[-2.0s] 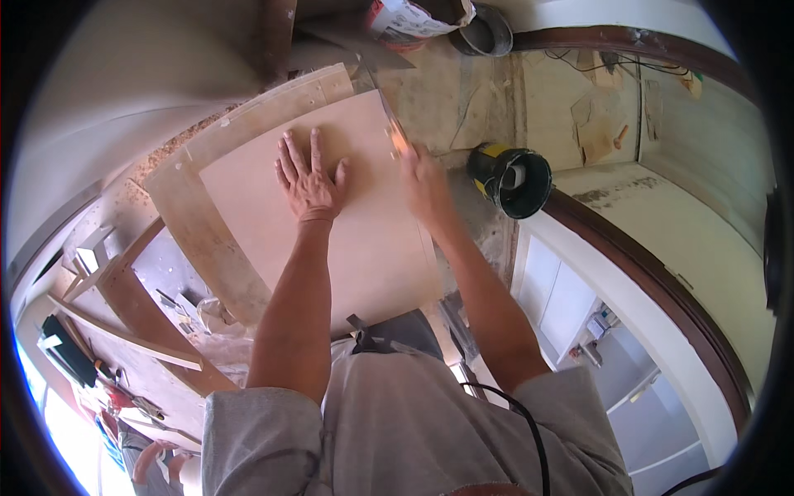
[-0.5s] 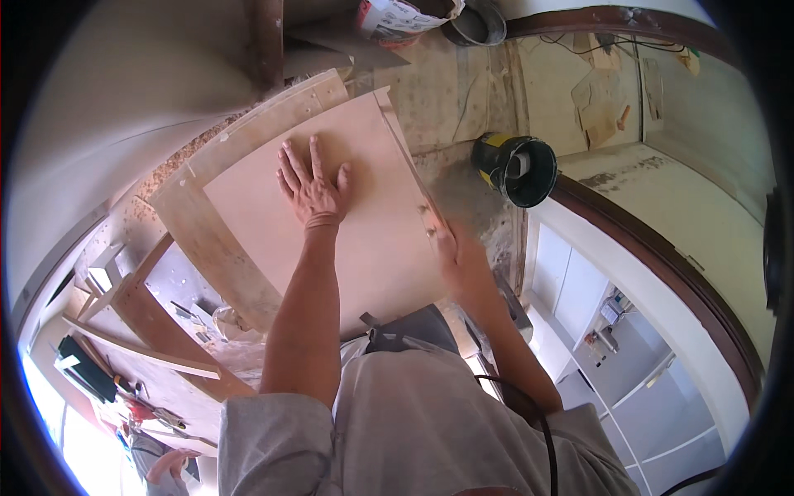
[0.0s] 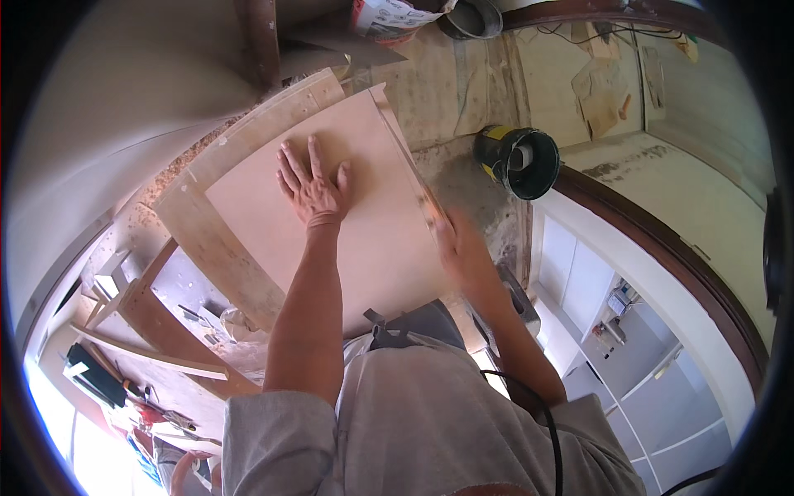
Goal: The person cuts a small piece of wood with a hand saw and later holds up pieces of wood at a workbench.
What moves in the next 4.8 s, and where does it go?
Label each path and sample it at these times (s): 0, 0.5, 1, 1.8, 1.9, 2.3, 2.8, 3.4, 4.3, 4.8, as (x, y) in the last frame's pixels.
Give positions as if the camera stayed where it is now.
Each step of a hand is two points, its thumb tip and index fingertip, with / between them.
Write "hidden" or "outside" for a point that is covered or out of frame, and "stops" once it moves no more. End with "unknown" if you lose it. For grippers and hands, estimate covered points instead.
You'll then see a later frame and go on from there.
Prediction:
hand saw with orange handle: (424, 192) (409, 159) (390, 120) (421, 189) (397, 114) (431, 202) (427, 190) (430, 202) (388, 103) (383, 100)
right hand: (432, 210)/(436, 204) (422, 191)/(424, 185) (404, 156)/(412, 156) (430, 208)/(433, 196) (410, 152)/(409, 136) (439, 223)/(439, 218) (439, 213)/(437, 209) (435, 217)/(439, 213) (399, 135)/(401, 127) (397, 131)/(401, 124)

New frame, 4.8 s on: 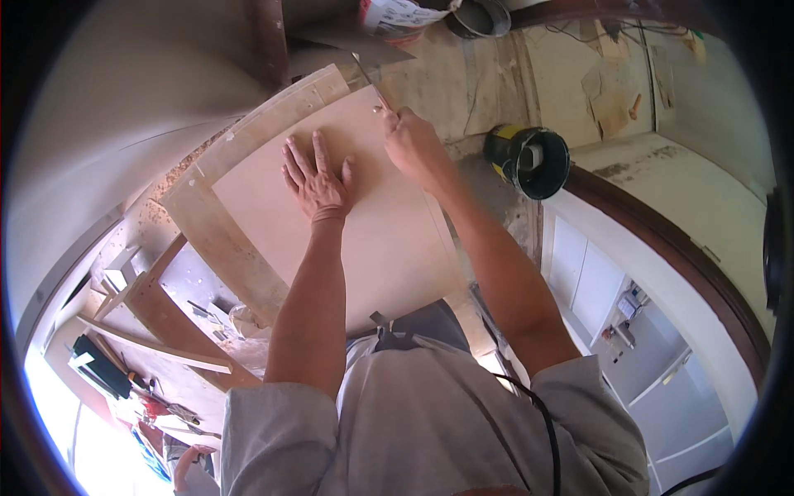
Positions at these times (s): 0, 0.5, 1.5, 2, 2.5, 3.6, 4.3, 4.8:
hand saw with orange handle: (378, 99) (387, 98) (421, 193) (427, 200) (418, 183) (404, 152) (427, 205) (424, 184)
right hand: (393, 129)/(397, 123) (397, 138)/(398, 133) (428, 210)/(434, 205) (434, 219)/(436, 218) (424, 204)/(425, 200) (417, 185)/(421, 180) (433, 222)/(435, 214) (427, 196)/(433, 201)

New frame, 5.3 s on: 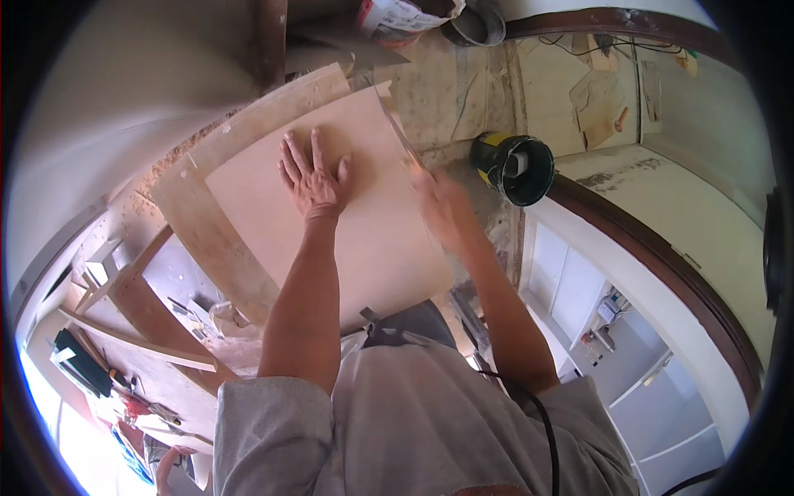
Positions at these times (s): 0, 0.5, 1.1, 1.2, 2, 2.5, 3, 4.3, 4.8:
hand saw with orange handle: (408, 149) (391, 111) (386, 100) (397, 108) (431, 195) (429, 195) (410, 147) (430, 204) (431, 207)
right hand: (423, 182)/(428, 183) (403, 138)/(407, 143) (394, 123)/(402, 128) (410, 143)/(416, 140) (446, 225)/(447, 220) (445, 227)/(450, 226) (429, 183)/(431, 179) (437, 236)/(441, 221) (441, 235)/(444, 217)

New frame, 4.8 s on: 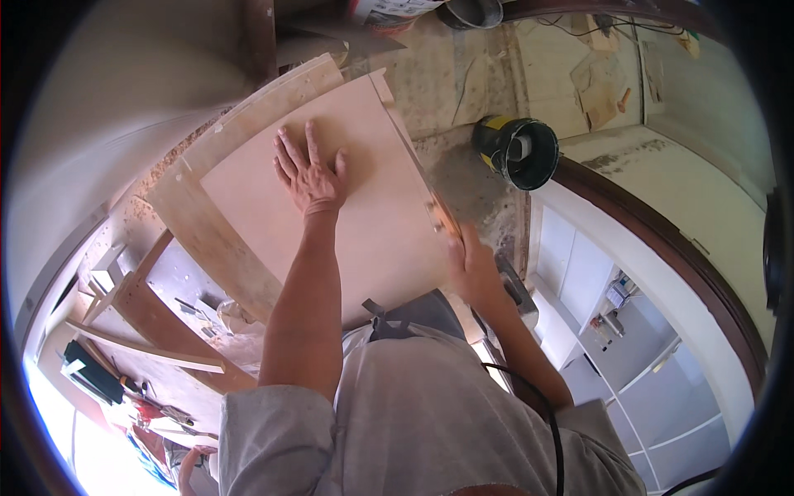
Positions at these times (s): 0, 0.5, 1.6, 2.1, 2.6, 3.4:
hand saw with orange handle: (434, 196) (422, 168) (405, 130) (379, 84) (398, 102) (393, 104)
right hand: (445, 225)/(448, 206) (435, 205)/(439, 195) (423, 170)/(429, 167) (392, 109)/(403, 113) (418, 139)/(419, 132) (410, 143)/(415, 137)

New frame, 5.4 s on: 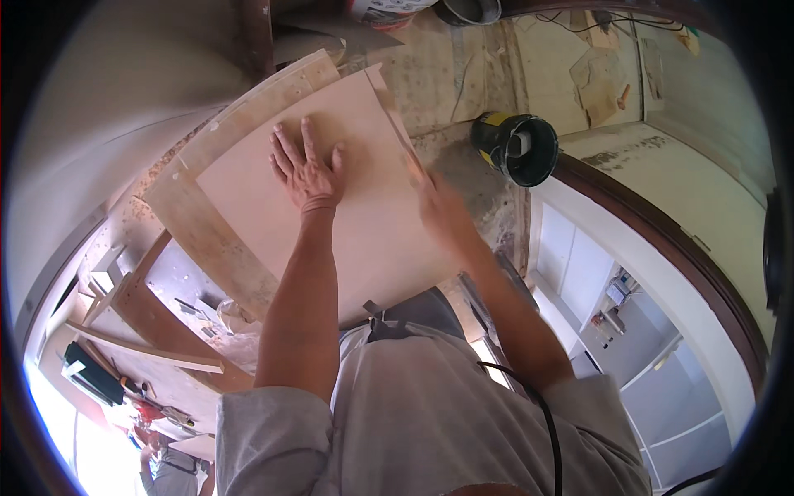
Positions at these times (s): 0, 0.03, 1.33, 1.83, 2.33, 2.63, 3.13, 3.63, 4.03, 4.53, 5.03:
hand saw with orange handle: (408, 150) (396, 120) (377, 96) (374, 82) (388, 98) (415, 176) (395, 134) (380, 103) (387, 101) (404, 147) (424, 199)
right hand: (422, 189)/(419, 178) (412, 162)/(410, 152) (392, 120)/(399, 129) (387, 112)/(392, 115) (397, 135)/(401, 130) (424, 198)/(430, 196) (406, 168)/(407, 167) (394, 138)/(395, 131) (396, 139)/(398, 130) (415, 176)/(419, 172) (429, 209)/(434, 208)

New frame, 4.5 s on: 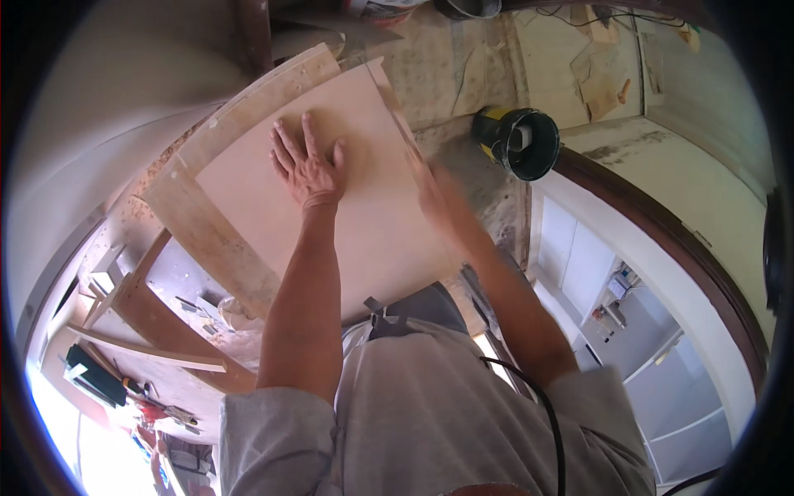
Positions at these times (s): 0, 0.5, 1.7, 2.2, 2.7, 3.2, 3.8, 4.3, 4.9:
hand saw with orange handle: (407, 141) (428, 194) (409, 150) (424, 192) (426, 189) (384, 88) (380, 84) (378, 74) (380, 83)
right hand: (419, 170)/(422, 167) (433, 204)/(437, 202) (419, 172)/(425, 167) (438, 207)/(439, 199) (433, 200)/(435, 204) (399, 120)/(405, 130) (396, 124)/(396, 115) (393, 101)/(392, 105) (388, 115)/(395, 112)

